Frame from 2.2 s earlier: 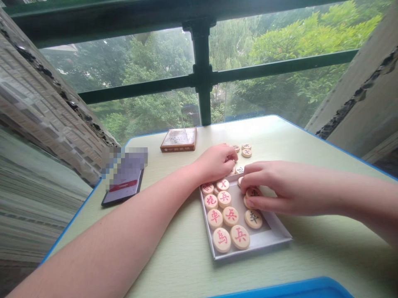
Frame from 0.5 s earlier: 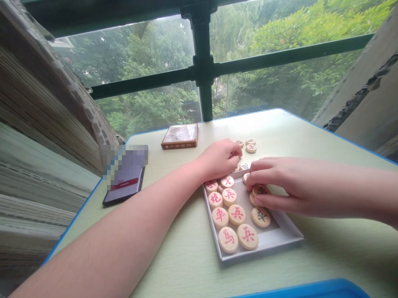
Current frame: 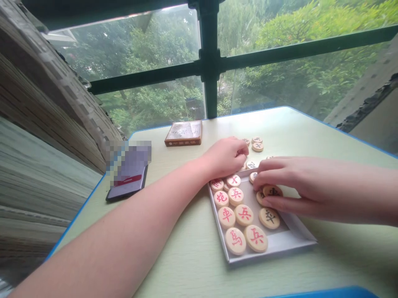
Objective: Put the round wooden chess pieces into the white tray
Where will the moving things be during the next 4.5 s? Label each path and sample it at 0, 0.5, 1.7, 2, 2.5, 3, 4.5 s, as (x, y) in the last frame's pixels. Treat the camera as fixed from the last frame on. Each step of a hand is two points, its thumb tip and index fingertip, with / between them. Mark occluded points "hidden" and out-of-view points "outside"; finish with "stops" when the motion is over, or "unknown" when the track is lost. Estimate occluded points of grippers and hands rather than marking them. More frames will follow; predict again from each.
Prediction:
round wooden chess piece with black character: (272, 192) (269, 187) (282, 187) (283, 186) (283, 177) (282, 179) (268, 182)
right hand: (262, 199)/(258, 195) (264, 192)/(258, 195) (285, 201)/(274, 202) (287, 203)/(275, 202) (281, 187)/(286, 189) (279, 198)/(280, 194) (277, 191)/(256, 179)

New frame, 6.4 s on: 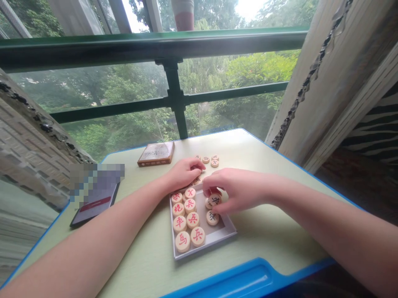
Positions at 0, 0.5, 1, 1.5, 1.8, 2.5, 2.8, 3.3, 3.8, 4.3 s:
right hand: (218, 208)/(212, 200) (216, 203)/(209, 196) (214, 203)/(209, 196) (215, 204)/(209, 196) (214, 204)/(210, 196) (214, 202)/(213, 197) (214, 202)/(213, 197) stops

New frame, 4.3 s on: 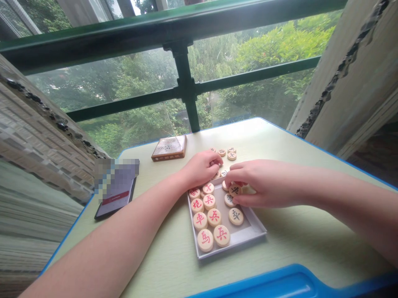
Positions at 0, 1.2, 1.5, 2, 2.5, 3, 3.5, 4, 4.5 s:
round wooden chess piece with black character: (234, 189) (239, 196) (237, 192) (233, 163) (233, 160) (233, 159) (232, 158) (232, 163) (228, 160)
right hand: (237, 195)/(240, 194) (240, 202)/(240, 197) (240, 199)/(241, 195) (230, 166)/(229, 164) (230, 163)/(227, 160) (229, 165)/(227, 163) (229, 167)/(227, 165) (229, 168)/(226, 165) (231, 168)/(223, 161)

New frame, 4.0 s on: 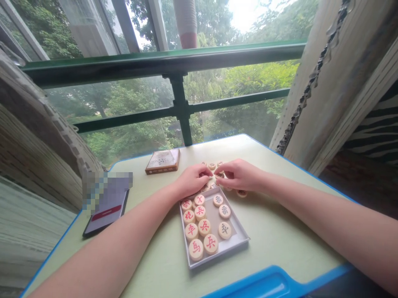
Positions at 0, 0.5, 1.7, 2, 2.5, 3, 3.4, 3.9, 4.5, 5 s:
round wooden chess piece with black character: (220, 175) (217, 172) (218, 212) (220, 215) (219, 218) (213, 207) (209, 199) (203, 190) (207, 164) (193, 158)
left hand: (208, 175)/(213, 176) (208, 175)/(212, 177) (207, 175)/(211, 175) (206, 175)/(210, 174) (198, 172)/(202, 169) (183, 181)/(189, 175) (183, 186)/(193, 178) (186, 187)/(194, 180) (183, 177)/(189, 173) (182, 176)/(187, 172)
right hand: (218, 179)/(215, 176) (219, 179)/(212, 173) (224, 220)/(213, 214) (227, 223)/(216, 218) (222, 224)/(214, 221) (213, 181)/(211, 179) (214, 173)/(214, 173) (212, 198)/(205, 192) (216, 171)/(210, 170) (194, 163)/(191, 161)

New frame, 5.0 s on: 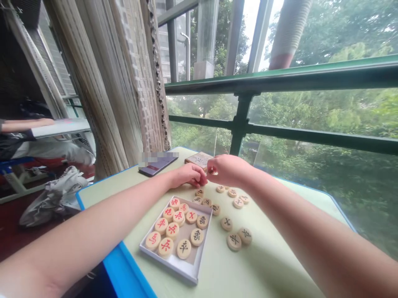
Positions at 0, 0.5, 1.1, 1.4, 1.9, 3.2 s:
round wooden chess piece with black character: (213, 171) (205, 177) (201, 199) hidden hidden (205, 196)
round wooden chess piece with red character: (192, 216) (192, 216) (192, 216) (191, 213) (189, 198) hidden
right hand: (210, 175)/(212, 173) (200, 183)/(204, 179) (195, 206)/(198, 204) (196, 214)/(198, 211) (189, 205)/(191, 204) (205, 197)/(204, 198)

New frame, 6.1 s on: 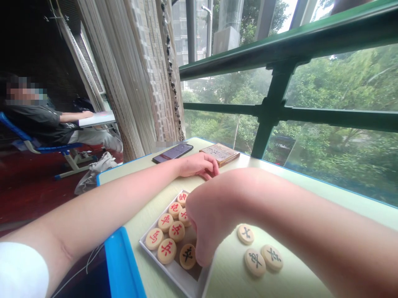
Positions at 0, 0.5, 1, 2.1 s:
round wooden chess piece with black character: hidden (202, 246) (203, 255) (203, 255)
right hand: (205, 264)/(216, 239) (203, 255)/(211, 237) unknown

